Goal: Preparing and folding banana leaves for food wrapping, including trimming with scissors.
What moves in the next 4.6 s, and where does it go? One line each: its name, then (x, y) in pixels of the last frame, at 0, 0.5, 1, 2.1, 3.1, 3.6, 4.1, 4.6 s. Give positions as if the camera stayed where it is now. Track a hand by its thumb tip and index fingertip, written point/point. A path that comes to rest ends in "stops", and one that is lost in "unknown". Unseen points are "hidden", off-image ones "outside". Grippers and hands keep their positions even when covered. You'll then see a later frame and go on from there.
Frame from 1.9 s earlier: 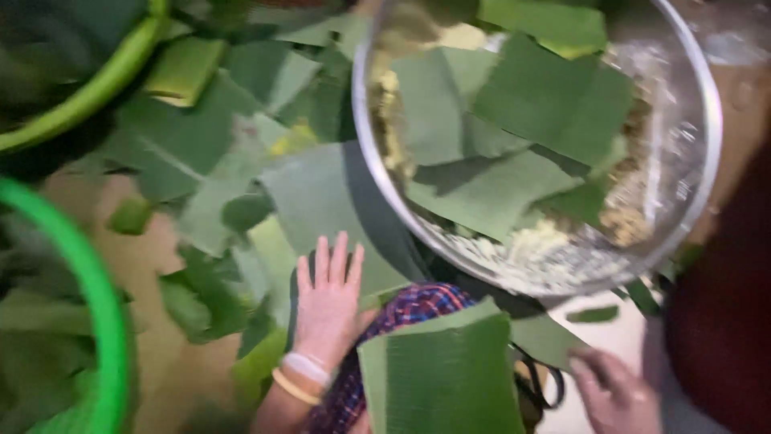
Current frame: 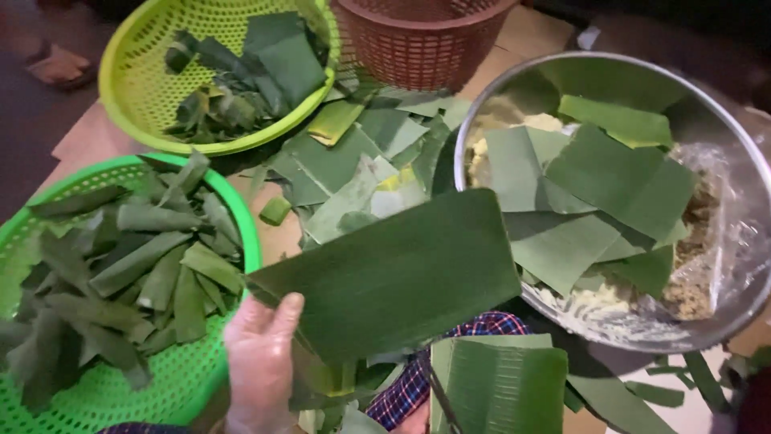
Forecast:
black scissors: hidden hidden (420, 376) (568, 302) (559, 388) (563, 408) (567, 432) outside
dark green folded banana leaf: (385, 277) (364, 272) (353, 286) (488, 251) (513, 199) stops
banana leaf parcel: hidden hidden hidden hidden (296, 287) (285, 283) (328, 339) (405, 327)
left hand: (299, 307)/(288, 273) (298, 308)/(282, 258) (257, 313)/(235, 270) (458, 229)/(460, 203) (291, 318)/(296, 301) (298, 296)/(269, 267) (307, 325)/(329, 325) (365, 365)/(379, 332)

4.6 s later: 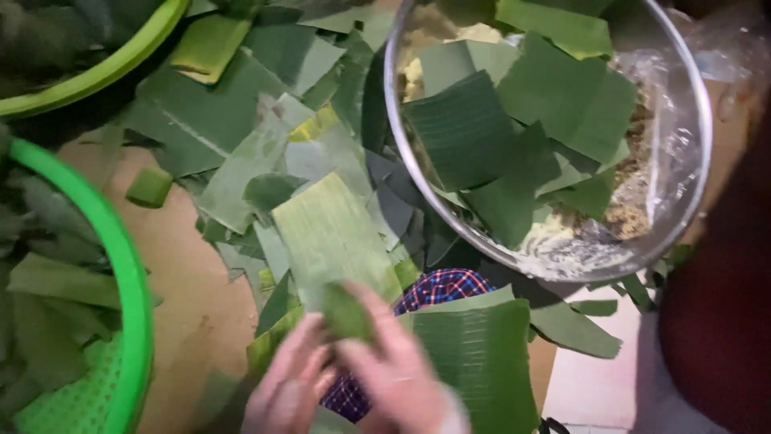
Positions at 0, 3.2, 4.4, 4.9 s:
banana leaf parcel: (346, 313) hidden hidden (231, 257)
large pale grey-green banana leaf: hidden (256, 215) (244, 41) (244, 41)
light green rectangular leaf piece: (335, 241) hidden (206, 226) (205, 211)
left hand: (308, 367)/(317, 321) (176, 254)/(154, 243) (153, 324)/(146, 297) (211, 277)/(194, 265)

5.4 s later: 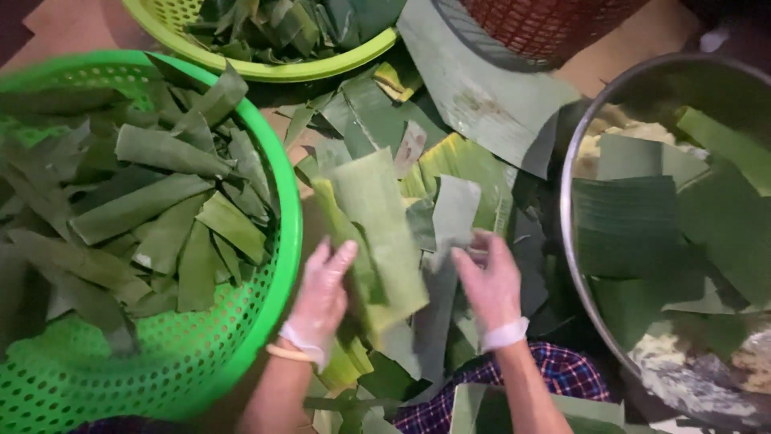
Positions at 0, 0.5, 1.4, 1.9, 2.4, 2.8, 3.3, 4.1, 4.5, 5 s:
banana leaf parcel: (359, 265) (359, 269) (352, 275) (321, 258) (313, 257) (330, 265) (342, 273) (404, 327) (399, 329) (369, 282)
light green rectangular leaf piece: (376, 239) (372, 256) (320, 252) (290, 239) (282, 243) (295, 247) (312, 270) hidden hidden (346, 252)
wide grey-green leaf strip: (448, 253) (471, 212) (288, 242) (188, 204) (200, 214) (240, 216) (262, 249) hidden hidden (365, 220)
left hand: (352, 247)/(332, 238) (349, 263)/(339, 223) (350, 267)/(357, 243) (342, 255)/(338, 229) (334, 248)/(327, 235) (349, 257)/(349, 245) (374, 289)/(358, 254) (410, 351)/(403, 312) (406, 344)/(406, 306) (371, 281)/(375, 265)
right hand: (443, 264)/(462, 241) (483, 249)/(491, 222) (376, 325)/(366, 271) (374, 317)/(360, 272) (375, 327)/(370, 294) (394, 317)/(393, 306) (390, 308)/(399, 258) (436, 328)/(421, 301) (437, 334)/(410, 297) (402, 358)/(397, 365)

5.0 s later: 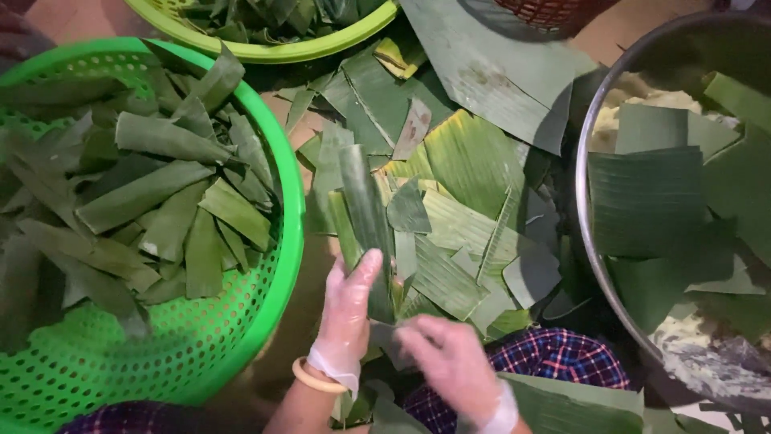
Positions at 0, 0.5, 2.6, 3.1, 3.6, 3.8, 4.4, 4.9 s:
banana leaf parcel: (371, 259) (387, 265) (500, 350) (536, 425) (399, 361) (389, 366) (391, 351) (409, 338)
light green rectangular leaf piece: (347, 229) (368, 235) hidden hidden hidden hidden hidden hidden
wide grey-green leaf strip: (361, 193) (391, 205) hidden hidden hidden hidden hidden hidden
long narrow leaf strip: hidden hidden outside outside outside outside (475, 202) (475, 202)
left hand: (374, 258)/(377, 242) (393, 274)/(395, 257) (488, 302)/(480, 295) (528, 371)/(516, 351) (388, 314)/(398, 319) (373, 324)/(384, 324) (381, 317)/(385, 305) (394, 299)/(402, 275)
right hand: (406, 335)/(401, 342) (497, 269)/(505, 224) unknown

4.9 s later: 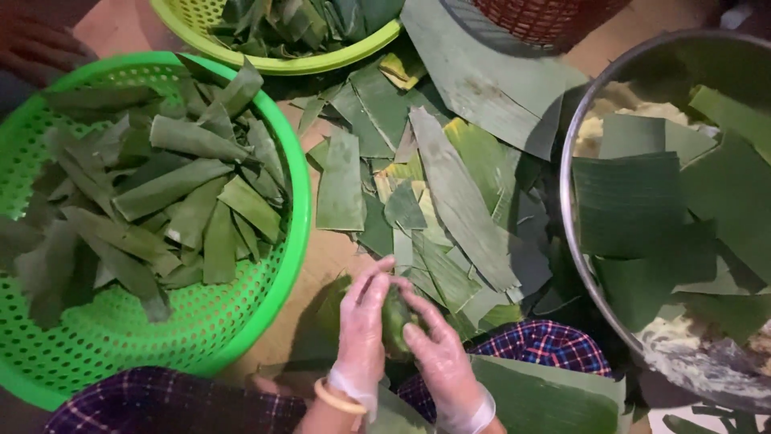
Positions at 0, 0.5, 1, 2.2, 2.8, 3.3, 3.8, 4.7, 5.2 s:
banana leaf parcel: (399, 319) (509, 281) (512, 256) (398, 239) (376, 264) (390, 271) (387, 250) (394, 267) (395, 285)
long narrow leaf strip: (464, 199) (464, 199) (422, 216) (158, 115) (399, 264) (421, 255) (419, 226) (421, 236) (439, 288)
left hand: (385, 282)/(393, 263) (443, 224)/(454, 207) (394, 244)/(399, 220) (255, 177)/(277, 171) (360, 301)/(362, 291) (368, 283)/(374, 269) (373, 285)/(380, 277) (380, 250)/(386, 240) (377, 258)/(412, 280)
right hand: (406, 333)/(401, 296) (514, 299)/(517, 270) (499, 284)/(533, 232) (410, 247)/(411, 222) (394, 284)/(387, 247) (406, 285)/(397, 256) (402, 268)/(410, 237) (406, 262)/(398, 262) (419, 278)/(414, 266)

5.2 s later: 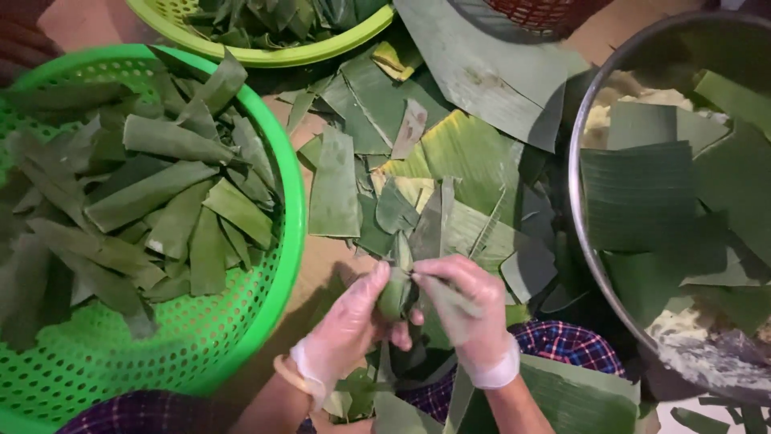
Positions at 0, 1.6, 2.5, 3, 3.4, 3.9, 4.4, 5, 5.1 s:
banana leaf parcel: (396, 292) (251, 23) (255, 11) (258, 4) hidden hidden hidden hidden hidden
large steel bowl: (693, 205) (693, 205) (693, 205) (726, 207) (717, 199) (719, 196) (733, 202) stops
bunch of green leaf scraps: hidden hidden (386, 317) (402, 304) (395, 107) (380, 92) stops
bunch of pale leaf scraps: hidden hidden hidden hidden (444, 248) (444, 248) (491, 154) (420, 186) (420, 186)
left hand: (378, 264)/(414, 286) (226, 33)/(237, 60) (369, 308)/(366, 291) (401, 304)/(399, 291) (392, 219)/(355, 147) (410, 344)/(452, 301) (434, 155)/(474, 108) (485, 318)/(507, 316) (518, 307)/(531, 305)
right hand: (422, 284)/(417, 273) (435, 265)/(433, 247) (474, 293)/(473, 282) (568, 287)/(586, 256) (561, 282)/(576, 262) (560, 280)/(571, 264) (572, 279)/(579, 264) (565, 274)/(575, 261) (567, 275)/(576, 262)

